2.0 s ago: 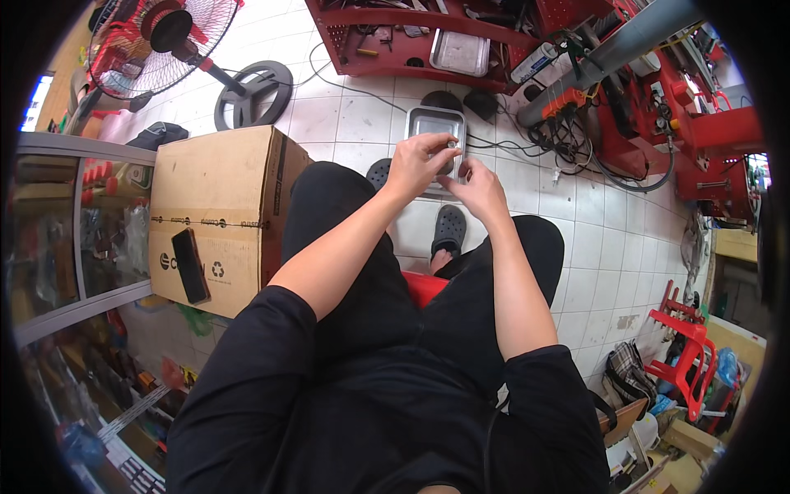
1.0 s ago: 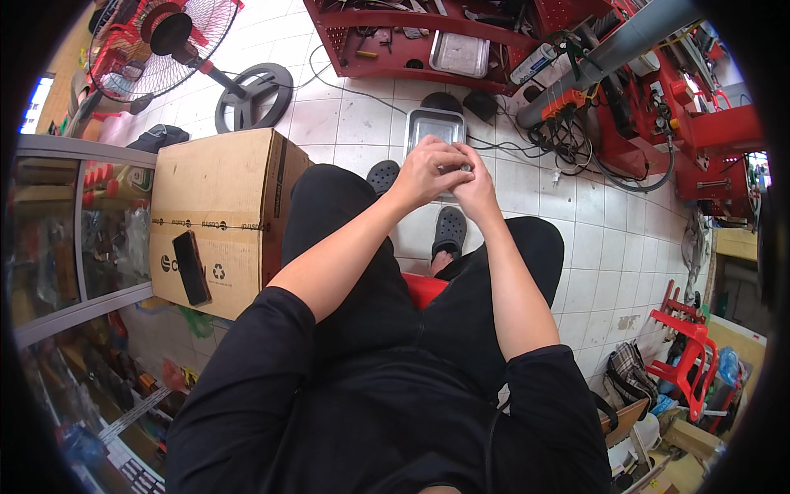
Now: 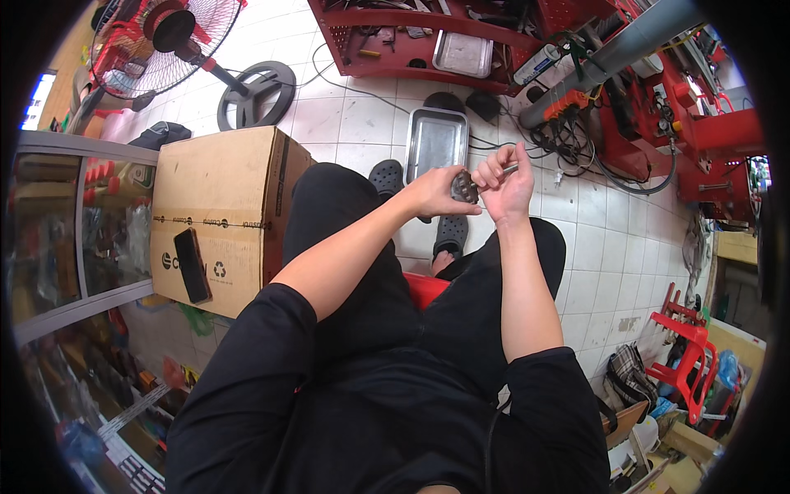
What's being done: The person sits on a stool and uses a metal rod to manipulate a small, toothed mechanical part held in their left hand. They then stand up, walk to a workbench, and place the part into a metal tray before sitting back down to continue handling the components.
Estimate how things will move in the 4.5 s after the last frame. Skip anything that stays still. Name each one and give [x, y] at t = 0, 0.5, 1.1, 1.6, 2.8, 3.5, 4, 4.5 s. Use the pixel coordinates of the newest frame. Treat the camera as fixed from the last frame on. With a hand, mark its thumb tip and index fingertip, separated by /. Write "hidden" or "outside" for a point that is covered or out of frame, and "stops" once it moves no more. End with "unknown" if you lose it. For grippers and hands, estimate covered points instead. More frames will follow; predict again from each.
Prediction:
long metal rod: [497, 175] [488, 168] stops
left hand: [476, 215]/[464, 183] [469, 203]/[451, 175] [468, 202]/[449, 176] [472, 204]/[454, 176] stops
right hand: [521, 141]/[508, 164] [517, 144]/[511, 152] [519, 146]/[518, 142] [522, 144]/[499, 139] [516, 146]/[505, 142] [515, 145]/[509, 146] stops

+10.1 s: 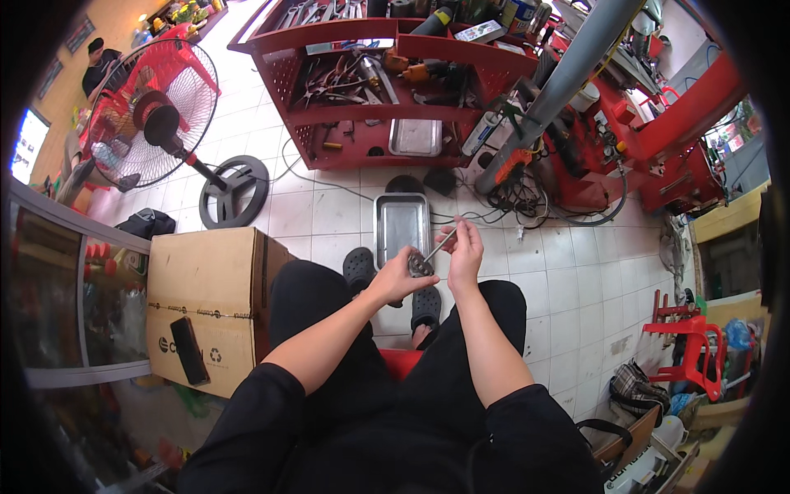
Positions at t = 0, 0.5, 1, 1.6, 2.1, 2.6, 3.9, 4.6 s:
toothed metal sprocket part: [420, 264] [418, 264] [417, 261] [427, 276] [417, 380] [438, 409] [430, 398] [426, 394]
long metal rod: [442, 243] [444, 242] [441, 240] [456, 249] [442, 398] [468, 451] [450, 408] [441, 397]
left hand: [436, 282]/[416, 256] [435, 280]/[416, 255] [434, 279]/[414, 255] [450, 298]/[427, 262] [445, 401]/[423, 358] [466, 431]/[447, 388] [457, 418]/[440, 376] [449, 412]/[439, 372]
right hand: [461, 223]/[457, 220] [459, 221]/[457, 220] [460, 221]/[455, 218] [484, 226]/[470, 215] [465, 387]/[464, 349] [505, 450]/[504, 423] [482, 397]/[461, 369] [463, 389]/[450, 360]

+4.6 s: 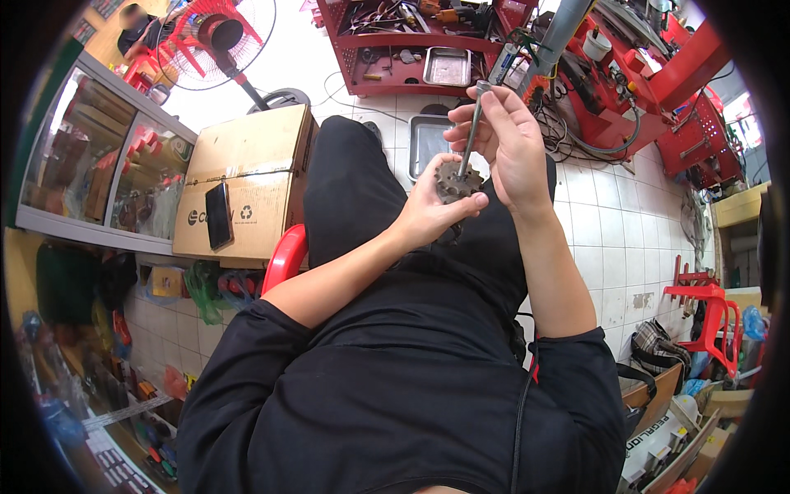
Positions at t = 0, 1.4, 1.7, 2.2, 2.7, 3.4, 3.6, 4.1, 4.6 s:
toothed metal sprocket part: [458, 182] [461, 190] [462, 189] [463, 192] [463, 191] [462, 194] [461, 194] [460, 195] [473, 196]
long metal rod: [472, 131] [478, 137] [480, 136] [482, 139] [479, 138] [478, 142] [477, 141] [478, 141] [496, 138]
left hand: [482, 196]/[469, 164] [480, 195]/[477, 183] [482, 196]/[476, 183] [483, 199]/[477, 183] [481, 201]/[477, 184] [480, 205]/[479, 185] [480, 206]/[479, 186] [479, 205]/[478, 186] [493, 208]/[488, 181]
right hand: [487, 97]/[474, 92] [493, 93]/[485, 93] [500, 93]/[487, 98] [498, 93]/[486, 95] [494, 94]/[481, 94] [496, 97]/[478, 95] [495, 96]/[481, 95] [493, 96]/[479, 97] [521, 92]/[495, 88]

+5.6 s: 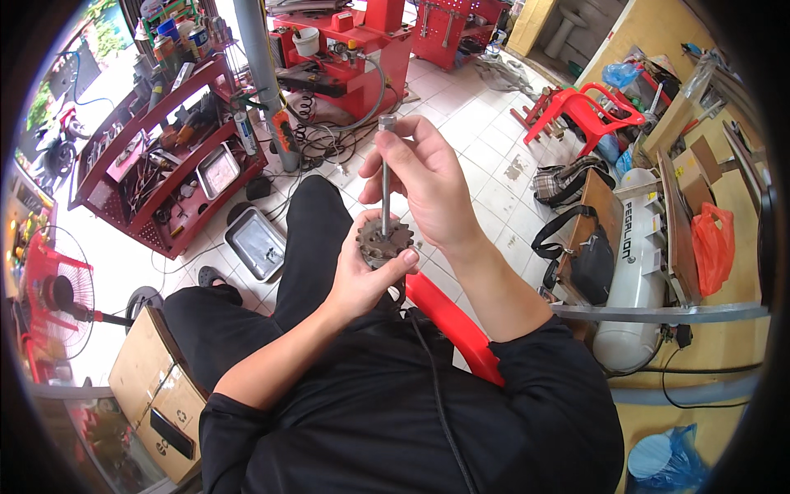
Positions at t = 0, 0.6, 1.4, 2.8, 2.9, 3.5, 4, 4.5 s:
toothed metal sprocket part: [385, 242] [394, 249] [398, 251] [263, 272] [239, 292] [254, 315] stops
long metal rod: [386, 180] [399, 187] [405, 189] [219, 227] [189, 259] [204, 289] [213, 281] [212, 285]
left hand: [414, 254]/[396, 222] [420, 261]/[406, 229] [422, 262]/[409, 231] [288, 271]/[267, 248] [262, 287]/[243, 270] [275, 313]/[253, 293] stops
right hand: [395, 132]/[375, 133] [401, 136]/[384, 134] [419, 135]/[398, 138] [192, 186]/[195, 186] [162, 218]/[165, 223] [173, 257]/[179, 254] [186, 247]/[186, 249] [189, 254]/[185, 247]

